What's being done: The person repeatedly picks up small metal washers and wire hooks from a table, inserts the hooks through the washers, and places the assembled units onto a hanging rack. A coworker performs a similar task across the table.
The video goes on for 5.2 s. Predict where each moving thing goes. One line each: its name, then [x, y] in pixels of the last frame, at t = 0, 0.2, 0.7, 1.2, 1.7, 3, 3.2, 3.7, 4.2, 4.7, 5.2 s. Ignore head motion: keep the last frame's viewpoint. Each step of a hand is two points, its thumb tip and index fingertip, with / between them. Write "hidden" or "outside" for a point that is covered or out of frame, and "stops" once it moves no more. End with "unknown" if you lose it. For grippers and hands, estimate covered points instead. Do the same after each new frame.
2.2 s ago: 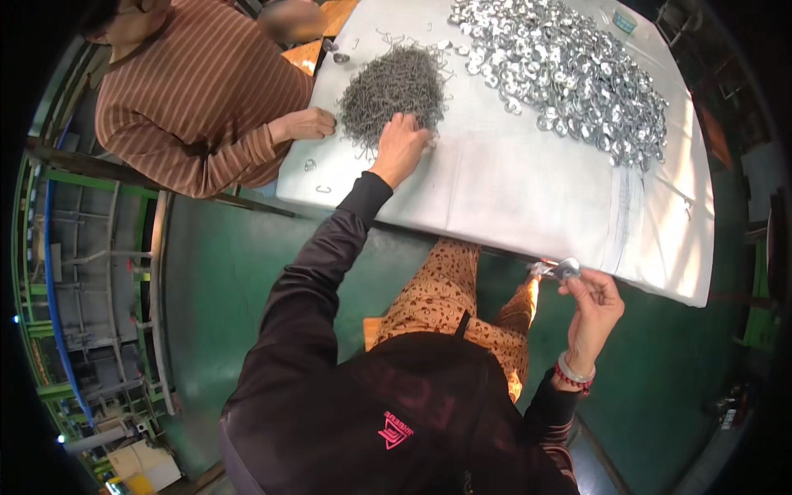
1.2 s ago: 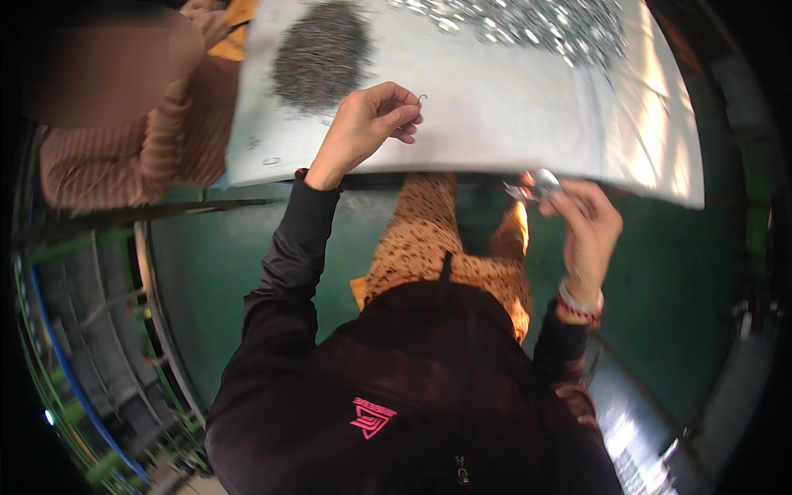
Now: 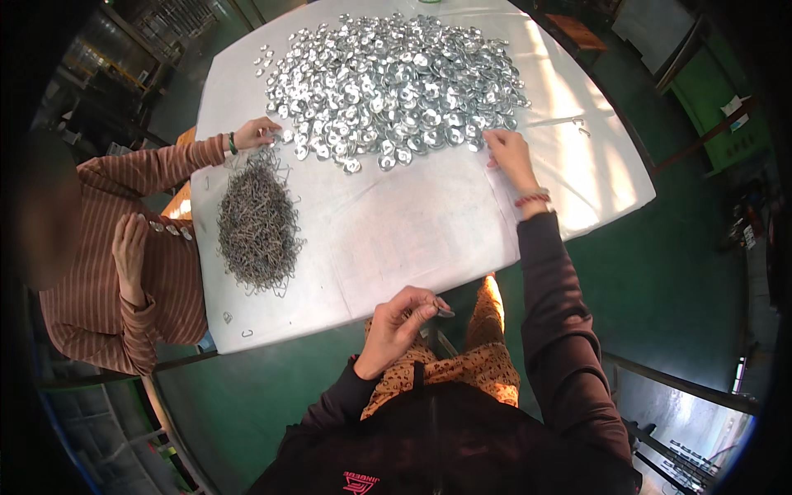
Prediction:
chain of metal washers and wire hooks: [442, 311] [442, 314] [448, 316] [443, 309] [424, 315] [435, 322] [442, 312] [438, 310] [449, 314] [449, 312] [426, 308]
round silver washer: hidden [469, 126] [452, 229] [447, 291] [447, 306] [443, 312] [442, 308] [440, 308] [450, 314] hidden hidden
round silver washer: hidden hidden hidden hidden hidden hidden hidden hidden [458, 160] [452, 279] [445, 292]
left hand: [434, 308]/[438, 305] [433, 311]/[436, 309] [441, 315]/[442, 308] [439, 307]/[427, 293] [275, 293]/[273, 288] [433, 315]/[433, 310] [433, 314]/[436, 308] [430, 303]/[431, 295] [438, 314]/[438, 307] [443, 303]/[432, 288] [427, 312]/[409, 296]
right hand: [484, 134]/[489, 133] [462, 128]/[470, 122] [463, 230]/[457, 227] [456, 291]/[456, 271] [457, 308]/[455, 293] [449, 317]/[447, 301] [448, 315]/[444, 302] [450, 308]/[443, 296] [463, 160]/[460, 146] [460, 279]/[454, 253] [454, 294]/[451, 277]

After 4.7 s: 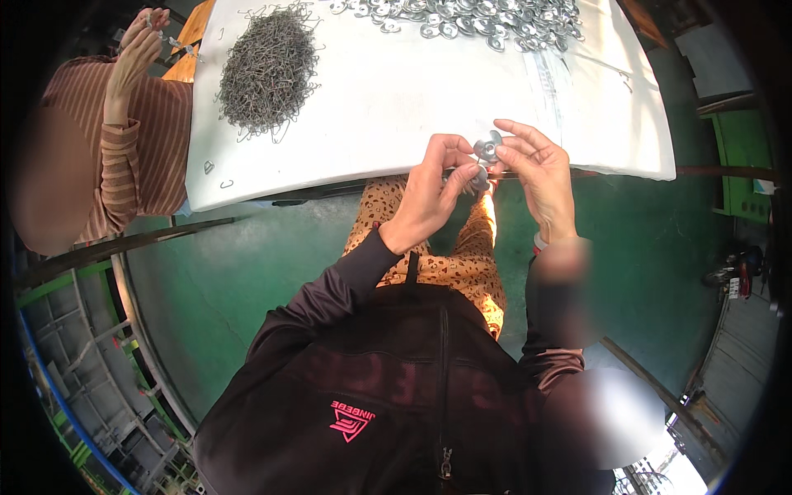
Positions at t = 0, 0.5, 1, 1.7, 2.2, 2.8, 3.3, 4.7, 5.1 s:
chain of metal washers and wire hooks: [476, 181] [451, 171] [448, 179] [474, 195] [473, 194] [472, 185] [467, 174] [460, 188] [462, 197]
round silver washer: [488, 147] [477, 158] [468, 170] [491, 187] [489, 179] hidden hidden hidden hidden
round silver washer: hidden hidden hidden hidden hidden hidden [487, 69] [489, 178] [487, 187]
left hand: [473, 168]/[464, 149] [450, 177]/[435, 153] [278, 137]/[272, 140] [276, 114]/[275, 112] [476, 184]/[474, 183] [465, 184]/[466, 178] [453, 167]/[458, 160] [279, 125]/[278, 130] [272, 98]/[274, 105]
right hand: [497, 148]/[495, 123] [488, 162]/[488, 144] [481, 175]/[478, 157] [504, 194]/[503, 177] [496, 190]/[499, 173] [512, 93]/[510, 88] [498, 70]/[495, 59] [498, 187]/[499, 162] [499, 194]/[497, 170]

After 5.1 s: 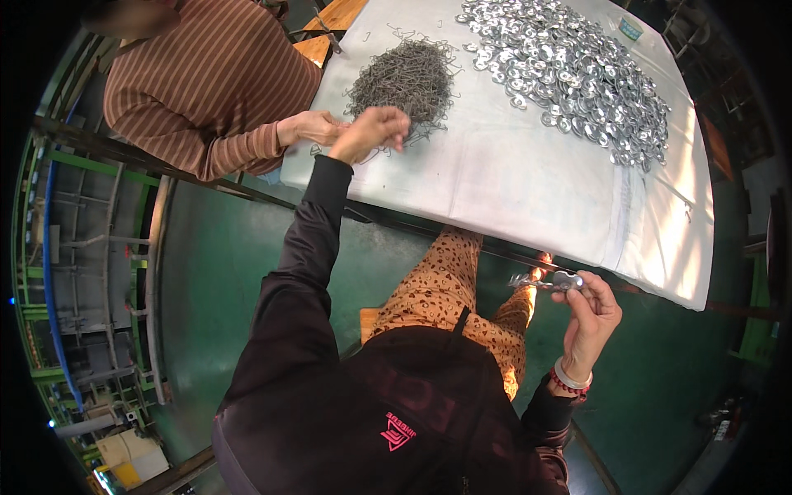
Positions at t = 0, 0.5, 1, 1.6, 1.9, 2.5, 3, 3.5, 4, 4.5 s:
chain of metal washers and wire hooks: [544, 282] [542, 282] [541, 277] [546, 283] [550, 276] [560, 269] [567, 265] [565, 272] [537, 255] [543, 264]
bent wire hook: hidden [435, 146] [487, 188] [561, 260] hidden hidden hidden hidden hidden hidden
round silver washer: hidden hidden hidden hidden hidden hidden [596, 237] [584, 264] [568, 255] [566, 252]
left hand: [407, 125]/[406, 131] [429, 157]/[420, 159] [484, 161]/[480, 157] [554, 273]/[553, 269] [553, 270]/[557, 264] [549, 270]/[560, 263] [564, 265]/[569, 258] [560, 276]/[565, 258] [443, 161]/[442, 157] [437, 126]/[436, 123]
right hand: [573, 289]/[579, 270] [570, 287]/[577, 268] [567, 287]/[573, 269] [565, 283]/[571, 272] [561, 280]/[565, 269] [602, 147]/[606, 131] [601, 243]/[607, 225] [589, 273]/[599, 255] [578, 263]/[583, 247] [579, 259]/[581, 243]

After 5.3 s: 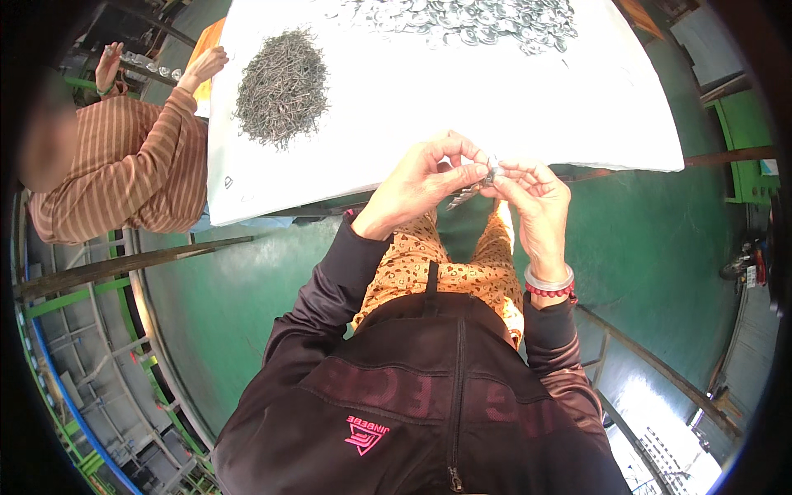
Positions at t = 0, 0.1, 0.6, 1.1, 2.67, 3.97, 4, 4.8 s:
chain of metal washers and wire hooks: [474, 188] [475, 189] [493, 184] [484, 200] [453, 173] [485, 167] [486, 169] [505, 170]
round silver washer: hidden hidden hidden [517, 57] [485, 163] hidden hidden hidden
left hand: [480, 171]/[479, 171] [483, 172]/[481, 165] [474, 184]/[482, 180] [478, 198]/[477, 195] [322, 129]/[319, 131] [467, 166]/[475, 158] [468, 168]/[477, 161] [495, 168]/[492, 161]
right hand: [500, 177]/[500, 161] [502, 178]/[501, 162] [544, 122]/[536, 116] [529, 59]/[522, 50] [493, 172]/[492, 153] [533, 110]/[526, 107] [537, 92]/[529, 91] [522, 148]/[520, 123]

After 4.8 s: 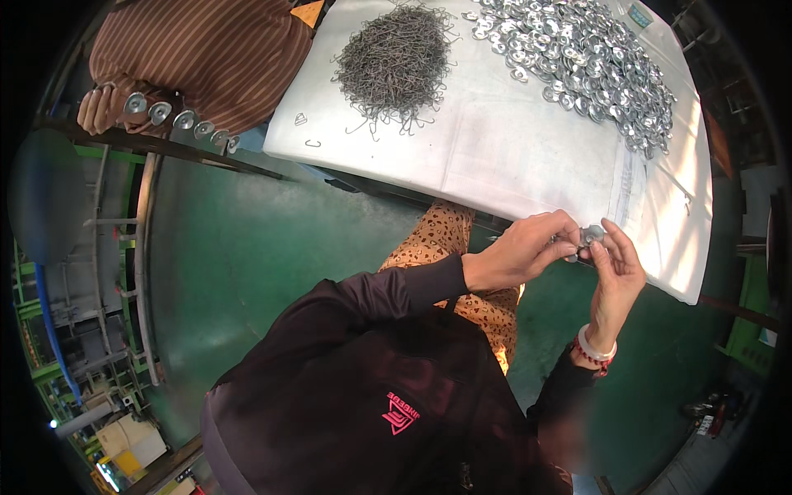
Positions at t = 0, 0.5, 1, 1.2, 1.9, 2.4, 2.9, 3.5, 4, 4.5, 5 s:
chain of metal washers and wire hooks: [575, 252] [574, 250] [545, 241] [559, 240] [553, 246] [562, 247] [557, 256] [573, 255] [562, 246] [575, 245] [550, 239]
round silver washer: [592, 235] [589, 242] [580, 237] [592, 231] [575, 235] [581, 245] [575, 245] hidden hidden hidden hidden
round silver washer: hidden hidden hidden hidden hidden hidden hidden hidden [621, 155] [592, 227] [581, 238]
left hand: [571, 248]/[571, 241] [560, 249]/[562, 233] [422, 117]/[423, 115] [436, 104]/[436, 103] [559, 143]/[557, 145] [524, 127]/[519, 125] [584, 240]/[585, 235] [563, 246]/[570, 245] [560, 234]/[565, 229] [571, 236]/[571, 224] [519, 143]/[521, 135]
right hand: [596, 241]/[605, 218] [593, 252]/[603, 237] [591, 249]/[593, 232] [603, 243]/[605, 227] [587, 243]/[587, 230] [591, 252]/[594, 239] [589, 254]/[600, 241] [641, 178]/[640, 173] [631, 161]/[626, 152] [595, 238]/[604, 223] [586, 247]/[592, 238]

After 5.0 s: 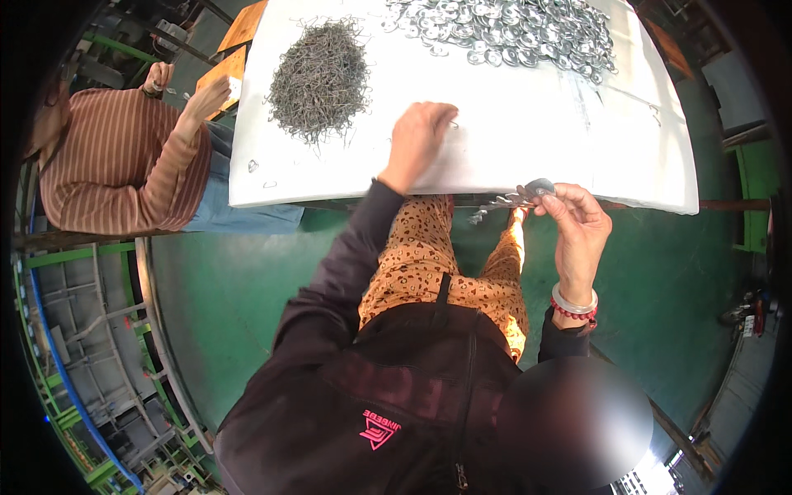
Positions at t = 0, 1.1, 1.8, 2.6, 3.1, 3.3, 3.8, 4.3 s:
chain of metal washers and wire hooks: [507, 202] [509, 203] [526, 205] [537, 199] [501, 207] [504, 211] [530, 196] [526, 193]
bent wire hook: [454, 124] [533, 176] hidden hidden hidden hidden hidden hidden
round silver washer: hidden hidden [548, 54] [556, 181] [549, 179] [549, 178] [555, 168] [542, 171]
left hand: [453, 122]/[453, 114] [524, 186]/[523, 175] [513, 205]/[517, 201] [538, 197]/[538, 183] [442, 150]/[442, 132] [378, 136]/[375, 135] [404, 127]/[401, 122] [537, 162]/[536, 159]
right hand: [546, 197]/[550, 186] [540, 192]/[541, 181] [562, 68]/[559, 53] [563, 187]/[566, 164] [560, 187]/[563, 166] [561, 184]/[562, 165] [570, 178]/[570, 157] [554, 174]/[555, 159]

